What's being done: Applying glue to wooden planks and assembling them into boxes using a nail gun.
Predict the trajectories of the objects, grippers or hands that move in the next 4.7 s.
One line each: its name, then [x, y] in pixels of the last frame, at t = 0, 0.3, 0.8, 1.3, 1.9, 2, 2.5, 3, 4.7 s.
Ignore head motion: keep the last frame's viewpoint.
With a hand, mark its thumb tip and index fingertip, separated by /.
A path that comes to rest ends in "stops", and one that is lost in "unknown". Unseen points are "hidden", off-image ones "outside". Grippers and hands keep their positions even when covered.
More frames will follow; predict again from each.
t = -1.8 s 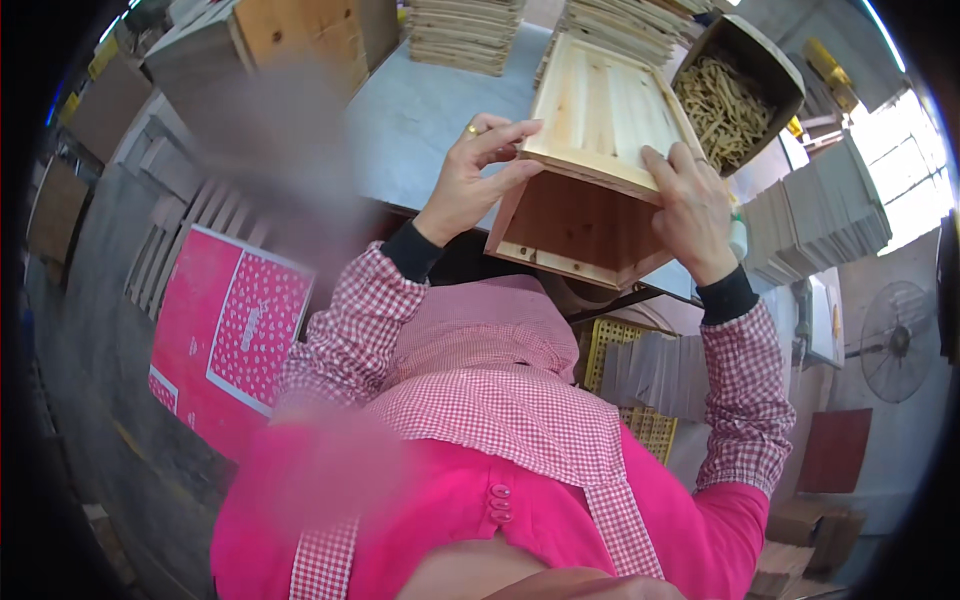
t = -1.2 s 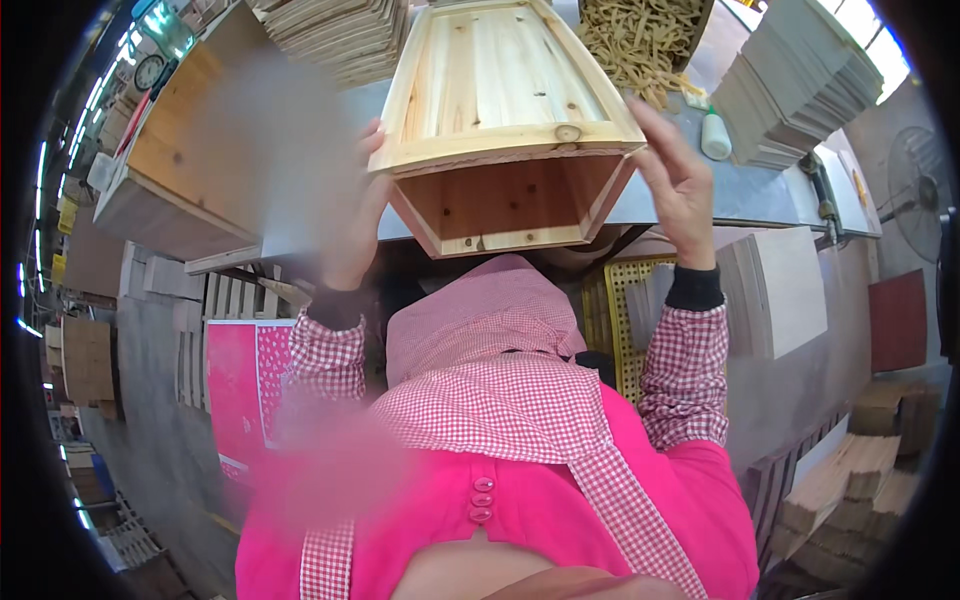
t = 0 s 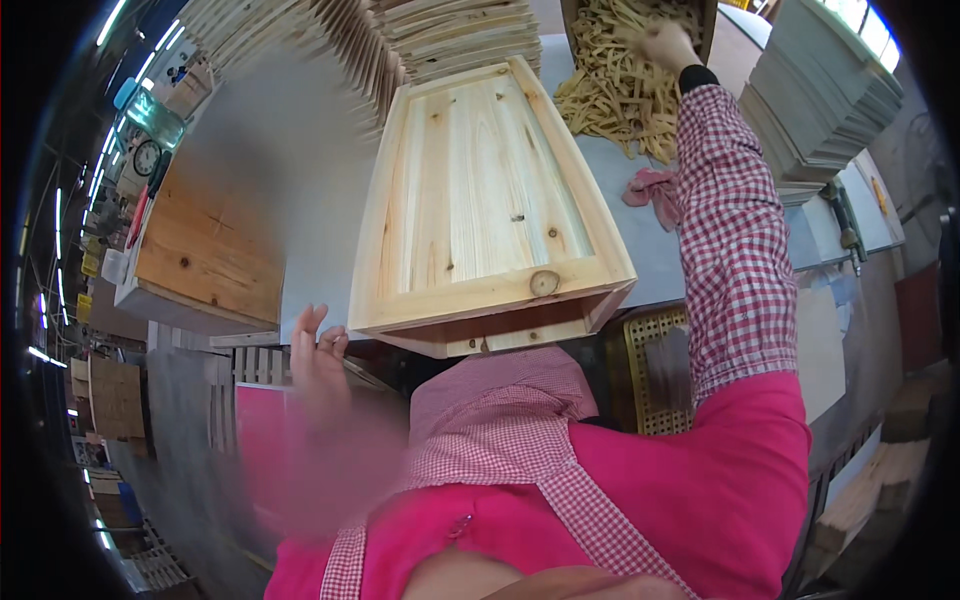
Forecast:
wooden box: [487, 210] [487, 210] [487, 210] [487, 210] [487, 210] [487, 210] [487, 210] [487, 210] [488, 229]
tan rubber band: hidden [656, 21] [480, 135] [442, 252] [392, 287] [394, 286] [480, 230] [474, 232] [420, 183]
left hand: [299, 337]/[307, 307] [292, 327]/[290, 298] [353, 199]/[323, 113] [314, 324]/[300, 328] [417, 367]/[425, 343] [418, 363]/[424, 337] [401, 369]/[407, 355] [609, 295]/[629, 265] [402, 342]/[385, 294]
right hand: [645, 28]/[650, 34] [657, 16]/[660, 21] [445, 88]/[466, 99] [723, 218]/[730, 238] [634, 313]/[639, 310] [640, 304]/[644, 301] [631, 244]/[631, 230] [617, 184]/[610, 178] [560, 98]/[571, 85]

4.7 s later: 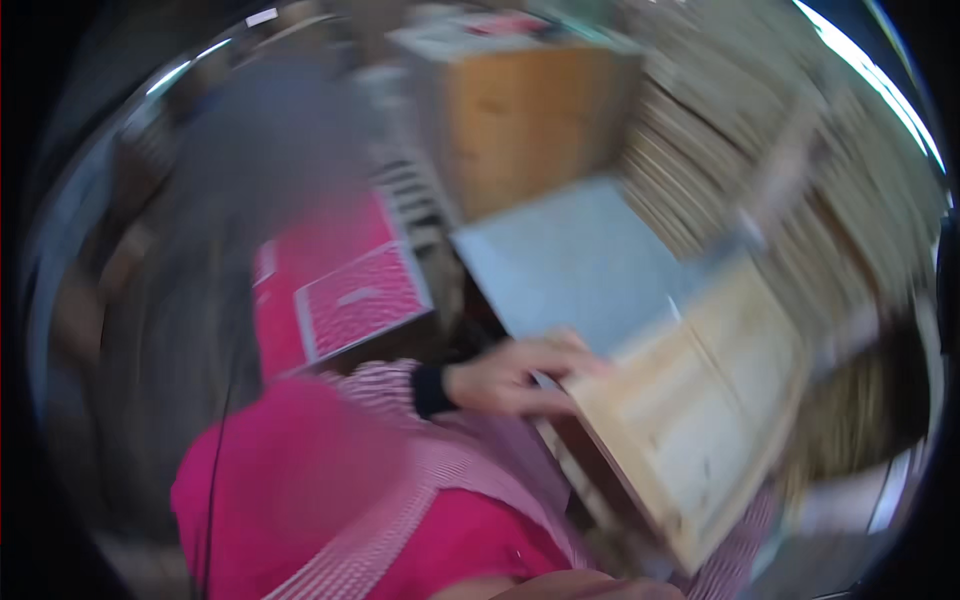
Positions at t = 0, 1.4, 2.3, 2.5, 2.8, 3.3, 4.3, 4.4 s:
wooden box: [682, 412] [675, 394] [603, 448] stops
tan rubber band: hidden hidden [188, 454] [120, 442] [60, 425] hidden [172, 388] [501, 480]
left hand: [570, 411]/[601, 372] [572, 391]/[602, 349] [641, 400]/[668, 374] [541, 385]/[553, 397] [552, 487]/[518, 464] [431, 510]/[422, 447] [369, 504]/[383, 441] [419, 481]/[415, 414]
right hand: [786, 368]/[801, 372] [882, 331]/[890, 324] [688, 390]/[699, 390] [682, 444]/[704, 410] [673, 519]/[699, 490] [715, 528]/[716, 522] [712, 583]/[738, 564] outside

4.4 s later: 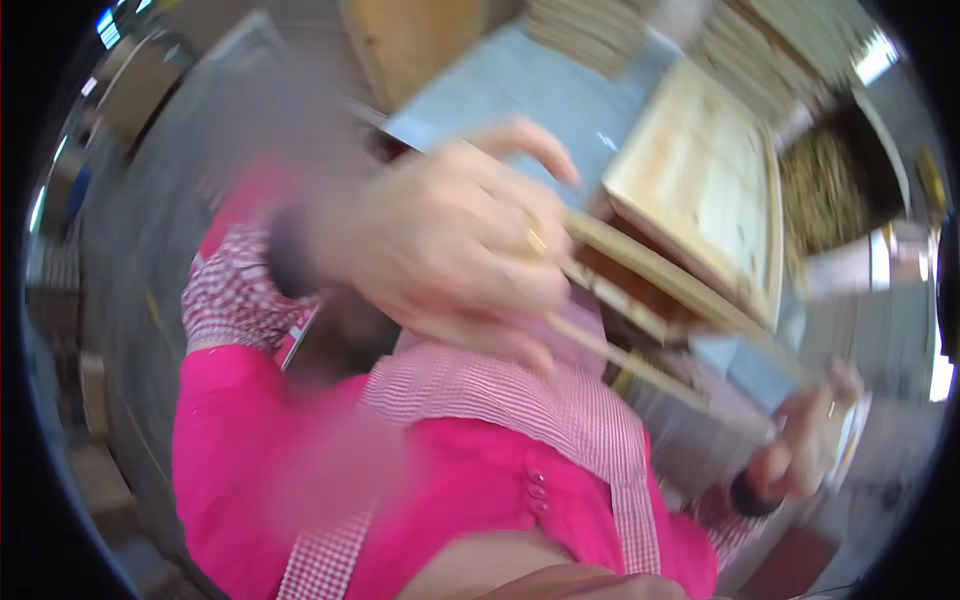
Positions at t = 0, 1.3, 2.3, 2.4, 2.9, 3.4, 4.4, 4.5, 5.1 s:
wooden box: [690, 210] [690, 210] [691, 217] [690, 225] [765, 140] [688, 146] [678, 131] stops
tan rubber band: [675, 307] [564, 181] [592, 210] [594, 213] [612, 233] stops
left hand: [544, 373]/[505, 297] [525, 254]/[545, 237] [692, 125]/[697, 123] [688, 117]/[686, 121] [743, 22]/[705, 21] [662, 86]/[645, 65] [816, 174]/[808, 155] [816, 163]/[805, 145] [823, 169]/[817, 155]
right hand: [779, 463]/[781, 417] [688, 359]/[692, 359] [781, 177]/[774, 212] [773, 171]/[770, 199] [864, 176]/[867, 168] [770, 191]/[804, 177] [697, 200]/[695, 196] [712, 188]/[709, 190] [836, 242]/[844, 235]

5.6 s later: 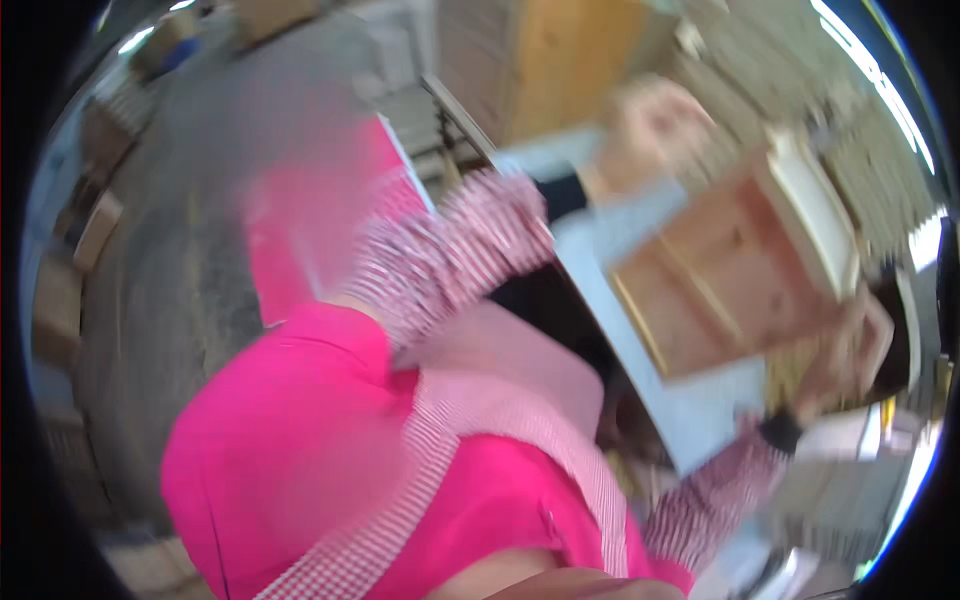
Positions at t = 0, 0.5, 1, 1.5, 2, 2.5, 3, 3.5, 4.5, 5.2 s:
wooden box: [742, 255] [742, 255] [753, 302] [725, 311] [713, 306] [723, 316] [695, 260] [690, 308] [706, 303] [717, 326]
tan rubber band: [701, 288] [691, 336] [687, 243] hidden hidden hidden hidden hidden hidden hidden
left hand: [704, 141]/[706, 136] [696, 235]/[685, 251] [751, 162]/[748, 179] [744, 183]/[741, 193] [749, 151]/[748, 180] [766, 182]/[760, 215] [687, 127]/[690, 150] [660, 147]/[668, 178] [742, 146]/[738, 179] [698, 167]/[701, 197]
right hand: [859, 314]/[864, 311] [877, 361]/[882, 359] [836, 432]/[827, 434] [830, 359]/[824, 358] [824, 286]/[815, 302] [828, 297]/[816, 319] [839, 330]/[822, 322] [829, 314]/[814, 319] [832, 274]/[816, 286] [839, 326]/[825, 338]

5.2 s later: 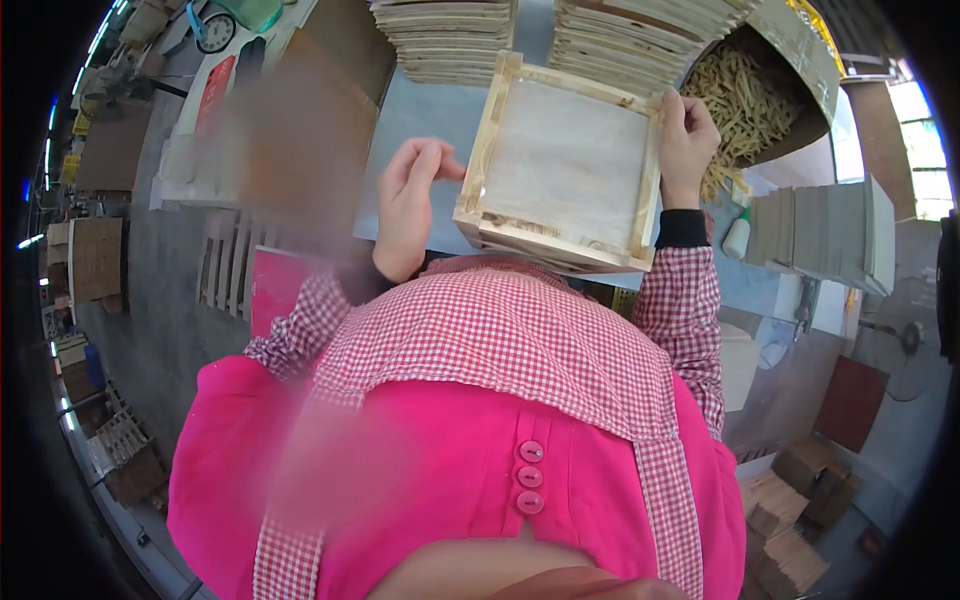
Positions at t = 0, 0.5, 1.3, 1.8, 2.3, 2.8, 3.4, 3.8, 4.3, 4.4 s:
wooden box: [562, 168] [561, 166] [532, 154] [495, 171] [509, 162] [571, 146] stops
tan rubber band: hidden hidden hidden [686, 184] [713, 171] [631, 100] [585, 67] [578, 203] [561, 231] [560, 231]
left hand: [430, 140]/[455, 143] [507, 63]/[525, 60] [460, 36]/[486, 52] [418, 49]/[424, 47] [445, 32]/[454, 30] [619, 85]/[624, 31] [465, 62]/[447, 61] [464, 195]/[454, 181] [459, 207]/[452, 202] [452, 207]/[450, 200]
right hand: [670, 97]/[666, 111] [648, 98]/[663, 106] [646, 69]/[640, 78] [706, 159]/[710, 154] [725, 161]/[728, 158] [676, 116]/[680, 107] [701, 120]/[723, 126] [682, 243]/[708, 233] [655, 234]/[677, 234] [651, 231]/[669, 230]

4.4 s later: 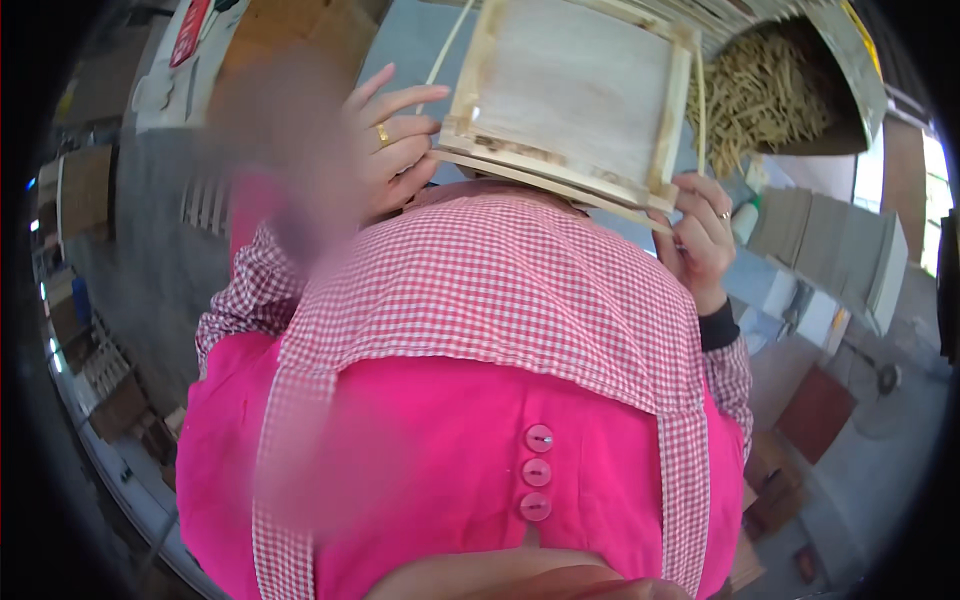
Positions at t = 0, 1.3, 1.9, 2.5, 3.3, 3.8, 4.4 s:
wooden box: [570, 97] [618, 157] [596, 99] [567, 140] [591, 102] [584, 128] [583, 114]
tan rubber band: [552, 186] [553, 167] stops
left hand: [429, 152]/[426, 145] [582, 34]/[604, 31] [488, 83]/[499, 72] [539, 19]/[571, 39] [472, 40]/[483, 41] [440, 142]/[448, 141] [501, 188]/[503, 188]
right hand: [654, 211]/[674, 217] [738, 189]/[748, 163] [734, 78]/[730, 76] [700, 173]/[693, 155] [665, 137]/[667, 110] [696, 131]/[683, 117] [721, 134]/[711, 128]

